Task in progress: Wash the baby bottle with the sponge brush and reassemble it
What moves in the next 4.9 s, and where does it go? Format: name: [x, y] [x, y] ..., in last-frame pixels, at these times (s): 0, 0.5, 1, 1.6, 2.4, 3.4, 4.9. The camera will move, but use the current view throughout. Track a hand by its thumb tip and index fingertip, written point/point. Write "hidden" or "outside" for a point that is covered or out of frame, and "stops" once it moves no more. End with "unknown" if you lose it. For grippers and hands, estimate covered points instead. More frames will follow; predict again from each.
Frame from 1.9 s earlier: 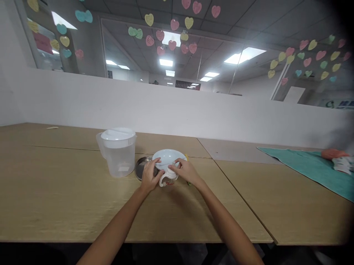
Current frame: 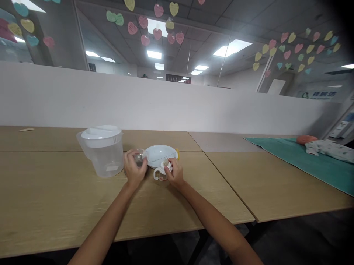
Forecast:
clear bottle cap: [140, 157] [163, 161] [164, 161] [165, 161] [164, 160] [165, 163] [164, 154]
left hand: [145, 158]/[140, 153] [163, 166]/[167, 157] [162, 166]/[162, 156] [160, 166]/[163, 156] [165, 172]/[157, 153] [168, 175]/[164, 166] [169, 175]/[164, 162]
right hand: [166, 167]/[166, 161] [164, 168]/[170, 154] [163, 169]/[166, 155] [163, 168]/[167, 155] [168, 165]/[171, 151] [165, 164]/[167, 153] [172, 157]/[168, 153]

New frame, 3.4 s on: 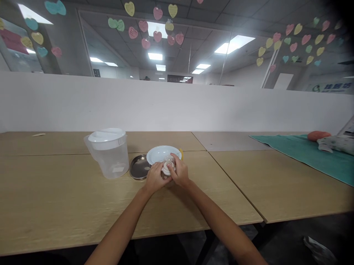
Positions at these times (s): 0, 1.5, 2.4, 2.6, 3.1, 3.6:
clear bottle cap: [169, 163] [168, 155] [161, 156] stops
white screw collar ring: [167, 169] [168, 166] [168, 165] [169, 164] [167, 165] [184, 149]
clear silicone nipple: hidden [168, 162] [168, 161] [168, 160] [167, 159] [183, 146]
left hand: [172, 175]/[168, 166] [173, 175]/[168, 163] [173, 175]/[167, 158] stops
right hand: [169, 165]/[171, 154] [175, 158]/[172, 154] [172, 160]/[170, 154] [167, 167]/[169, 151] [165, 167]/[164, 158] [183, 151]/[187, 147]

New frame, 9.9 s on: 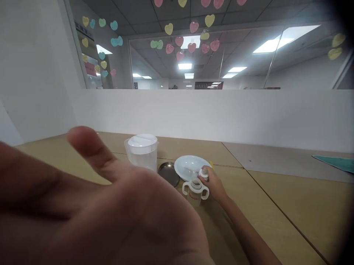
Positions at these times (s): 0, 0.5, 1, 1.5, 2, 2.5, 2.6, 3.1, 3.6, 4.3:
white screw collar ring: [204, 174] [205, 175] [205, 174] [202, 170] [191, 162] [189, 160] [189, 162] [190, 166] [185, 166] [191, 174]
clear silicone nipple: [204, 169] [206, 170] [206, 170] [203, 167] [192, 158] [190, 157] [190, 158] [197, 150] [200, 167] [199, 173]
right hand: [201, 176]/[202, 168] [201, 176]/[203, 169] [201, 175]/[202, 167] [200, 173]/[200, 165] [185, 165]/[190, 161] [185, 158]/[186, 157] [183, 159]/[185, 159] [191, 151]/[193, 156] [198, 171]/[199, 166] [223, 170]/[221, 176]

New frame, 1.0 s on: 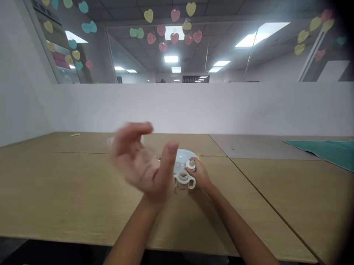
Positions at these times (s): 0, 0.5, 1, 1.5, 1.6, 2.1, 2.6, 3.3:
white screw collar ring: [191, 166] [189, 162] [178, 156] [175, 154] [175, 156] [176, 160] [173, 160] [178, 167]
clear silicone nipple: [191, 162] [189, 160] [178, 152] [176, 151] [176, 152] [181, 144] [187, 159] [186, 165]
left hand: [171, 142]/[154, 127] [171, 157]/[172, 156] [173, 161]/[173, 155] [177, 161]/[173, 152] [176, 160]/[173, 153] [179, 163]/[175, 153] [174, 162]/[170, 157] [173, 165]/[174, 165]
right hand: [187, 167]/[189, 160] [187, 165]/[186, 158] [172, 159]/[177, 155] [171, 152]/[172, 151] [169, 154]/[172, 153] [176, 145]/[179, 150] [186, 164]/[186, 159] [208, 161]/[207, 166]

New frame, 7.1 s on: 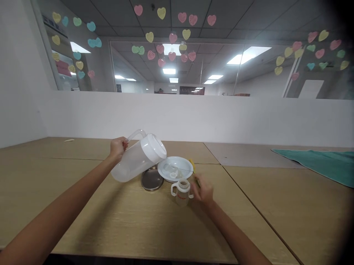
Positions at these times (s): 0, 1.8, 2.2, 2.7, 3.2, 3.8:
clear silicone nipple: [180, 173] [180, 173] [180, 173] [177, 169] [174, 165] [162, 167]
clear plastic pitcher with white lid: [138, 158] [125, 162] stops
yellow sponge brush with green handle: [195, 173] [194, 168] [195, 172] [195, 171] [197, 170] [194, 152]
right hand: [193, 180]/[192, 176] [198, 176]/[196, 170] [199, 179]/[200, 174] [198, 181]/[198, 178] [201, 180]/[200, 179] [200, 166]/[198, 158]

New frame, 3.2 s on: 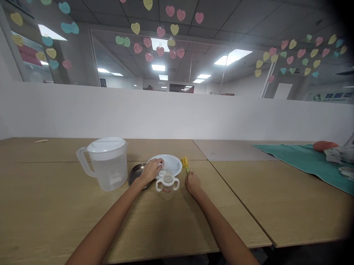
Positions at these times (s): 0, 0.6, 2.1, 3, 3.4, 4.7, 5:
clear bottle cap: [159, 169] [159, 169] [159, 169] [159, 169] [159, 169] [150, 168] [151, 169]
clear silicone nipple: [163, 164] [151, 167] [146, 163] [133, 160] [139, 172] hidden hidden
yellow sponge brush with green handle: [186, 168] [183, 150] [165, 169] [172, 161] [174, 164] [165, 167] [164, 169]
left hand: [163, 166]/[165, 165] [153, 169]/[152, 168] [149, 167]/[148, 165] [137, 163]/[134, 165] [143, 170]/[142, 169] [153, 171]/[153, 161] [151, 169]/[152, 163]
right hand: [190, 177]/[189, 176] [189, 164]/[187, 156] [179, 173]/[173, 170] [185, 168]/[179, 164] [186, 170]/[179, 166] [180, 169]/[173, 169] [180, 169]/[173, 169]

